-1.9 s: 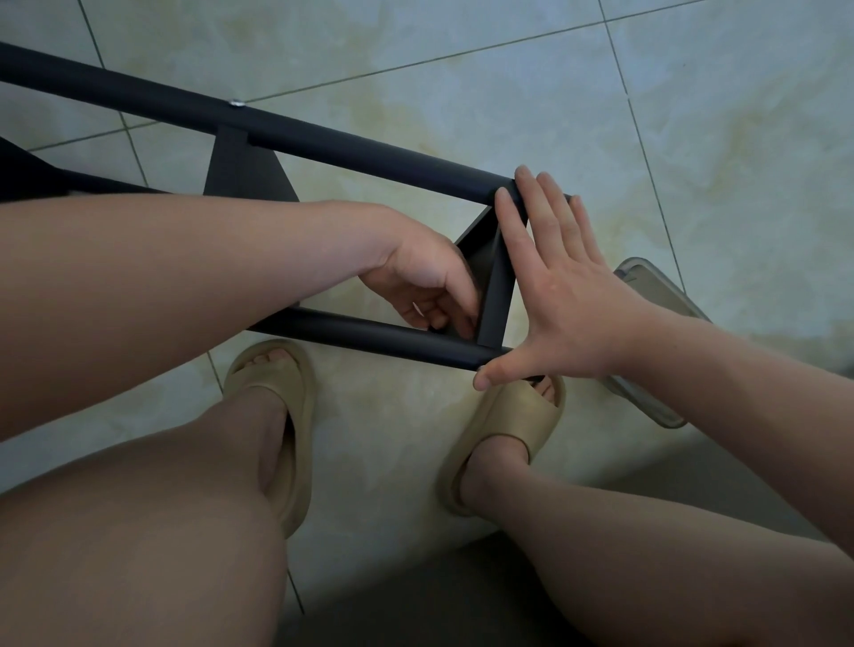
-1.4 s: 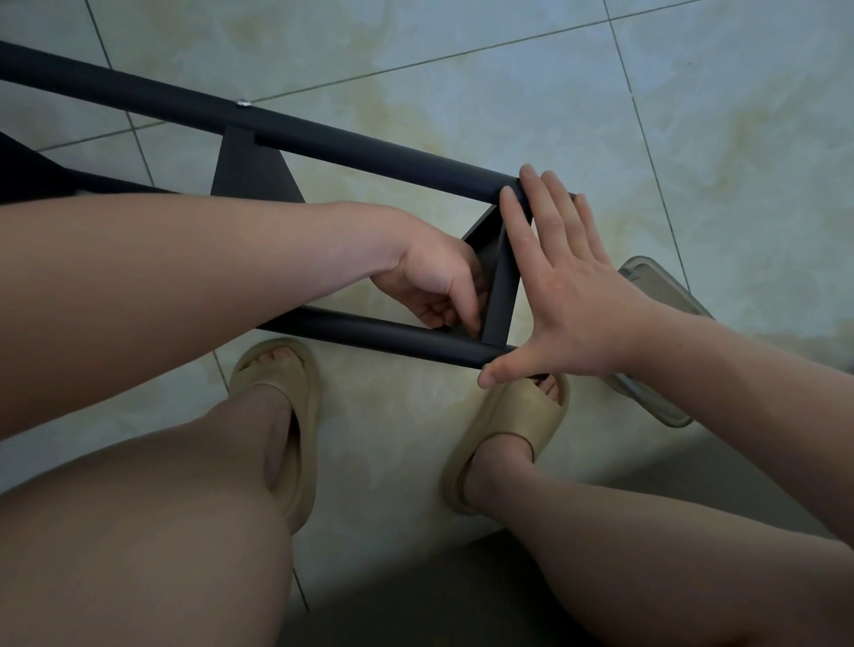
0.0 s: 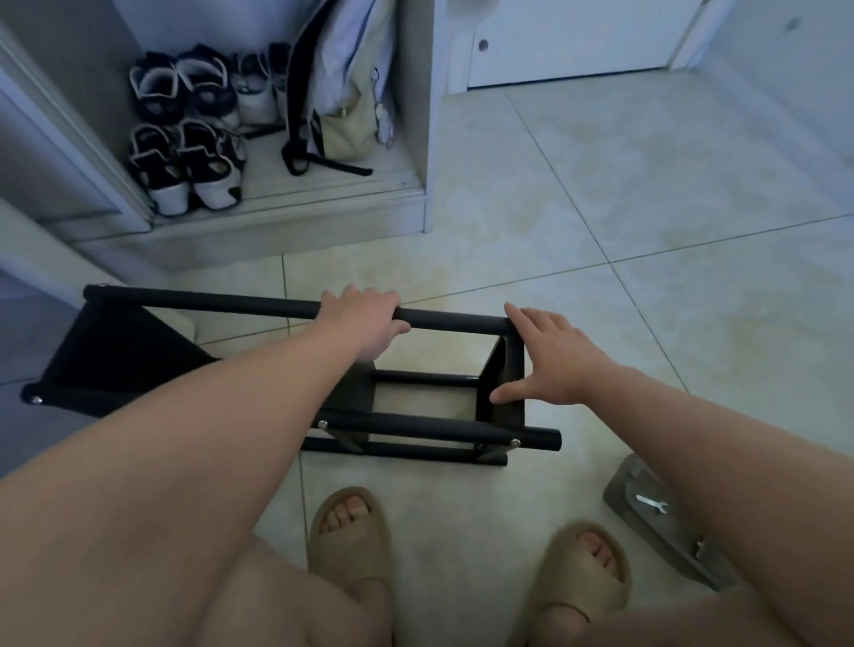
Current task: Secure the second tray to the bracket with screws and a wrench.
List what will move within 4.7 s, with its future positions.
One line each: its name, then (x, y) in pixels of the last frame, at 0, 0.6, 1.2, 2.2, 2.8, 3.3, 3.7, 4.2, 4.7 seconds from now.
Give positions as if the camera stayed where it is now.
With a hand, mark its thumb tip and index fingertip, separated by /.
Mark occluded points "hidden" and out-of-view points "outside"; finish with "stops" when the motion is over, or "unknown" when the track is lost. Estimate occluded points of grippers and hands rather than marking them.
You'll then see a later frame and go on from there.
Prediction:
black metal rack with trays: (340, 387) (331, 367) (330, 369) (345, 333) stops
silver screw: hidden hidden hidden hidden hidden hidden hidden (713, 501) (688, 452)
left hand: (406, 319)/(388, 317) (428, 371)/(412, 359) (394, 409)/(402, 405) (613, 475)/(590, 412) (647, 481)/(623, 461) (638, 472)/(629, 473) (639, 472)/(629, 472) (632, 457)/(602, 452) (586, 406)/(560, 395)
right hand: (487, 394)/(508, 301) (525, 377)/(535, 346) (511, 403)/(505, 375) (714, 515)/(708, 431) (721, 536)/(708, 528) (689, 543)/(680, 537) (679, 539)/(678, 534) (710, 513)/(709, 505) (699, 440)/(709, 446)

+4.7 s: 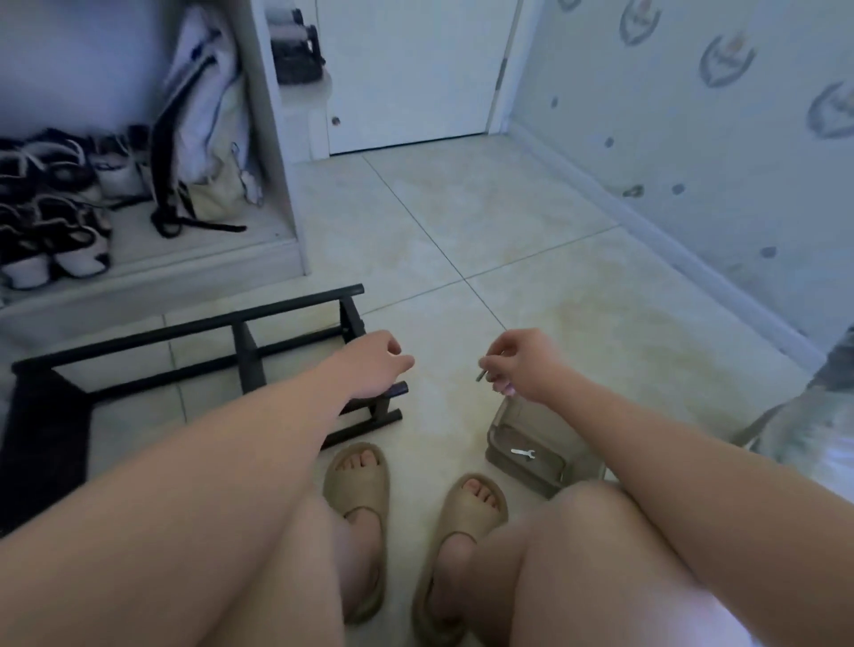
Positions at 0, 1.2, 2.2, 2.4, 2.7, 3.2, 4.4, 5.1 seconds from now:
black metal rack with trays: (233, 374) (222, 391) (211, 391) (211, 392) (212, 393) (213, 394) (217, 394) (230, 370)
silver screw: (482, 375) (389, 387) (380, 401) stops
left hand: (411, 358)/(398, 359) (378, 365)/(370, 389) (381, 383)/(370, 401) (381, 382)/(371, 400) (381, 383)/(371, 401) (380, 384)/(371, 395) (374, 379)/(372, 393) (431, 371)/(427, 351)
right hand: (487, 366)/(491, 367) (401, 391)/(400, 389) (385, 406)/(385, 401) (384, 407)/(384, 404) (383, 406)/(381, 401) (381, 405)/(387, 406) (374, 398)/(400, 387) (476, 402)/(474, 356)

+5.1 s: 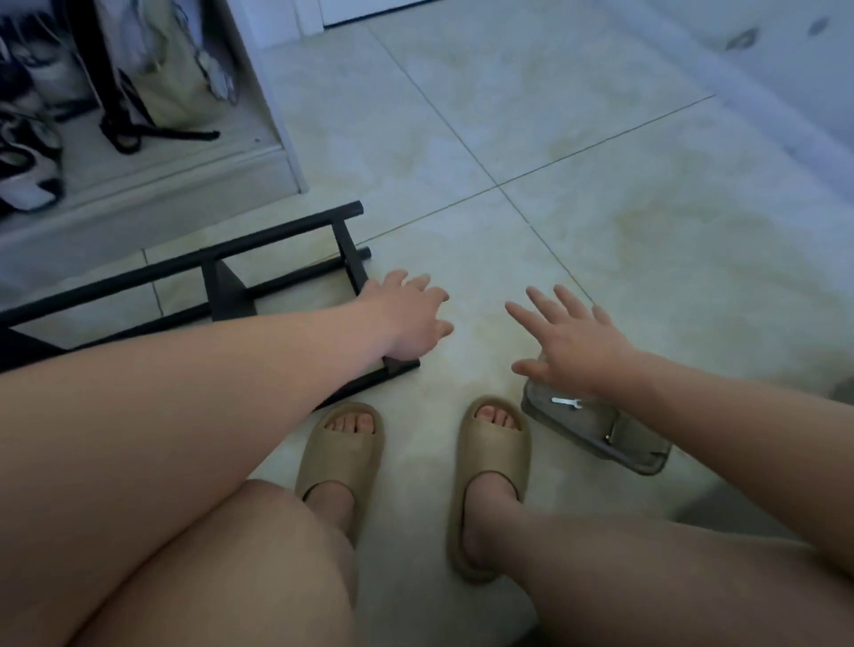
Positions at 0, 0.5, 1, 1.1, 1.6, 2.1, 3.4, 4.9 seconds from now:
black metal rack with trays: (224, 296) (224, 296) (224, 296) (224, 296) (224, 296) (224, 296) (224, 296) (271, 312)
silver screw: (388, 352) (389, 350) (389, 350) (389, 350) (389, 350) (389, 350) (389, 350) (393, 397)
left hand: (449, 322)/(443, 291) (554, 383)/(543, 349) (537, 373)/(532, 374) (538, 372)/(533, 374) (538, 371)/(533, 374) (523, 361)/(512, 372) (268, 294)/(296, 287) (389, 380)/(397, 382)
right hand: (511, 360)/(509, 296) (609, 412)/(598, 376) (583, 435)/(583, 426) (581, 432)/(582, 424) (565, 423)/(553, 417) (585, 401)/(587, 391) (386, 323)/(384, 297) (385, 399)/(394, 307)

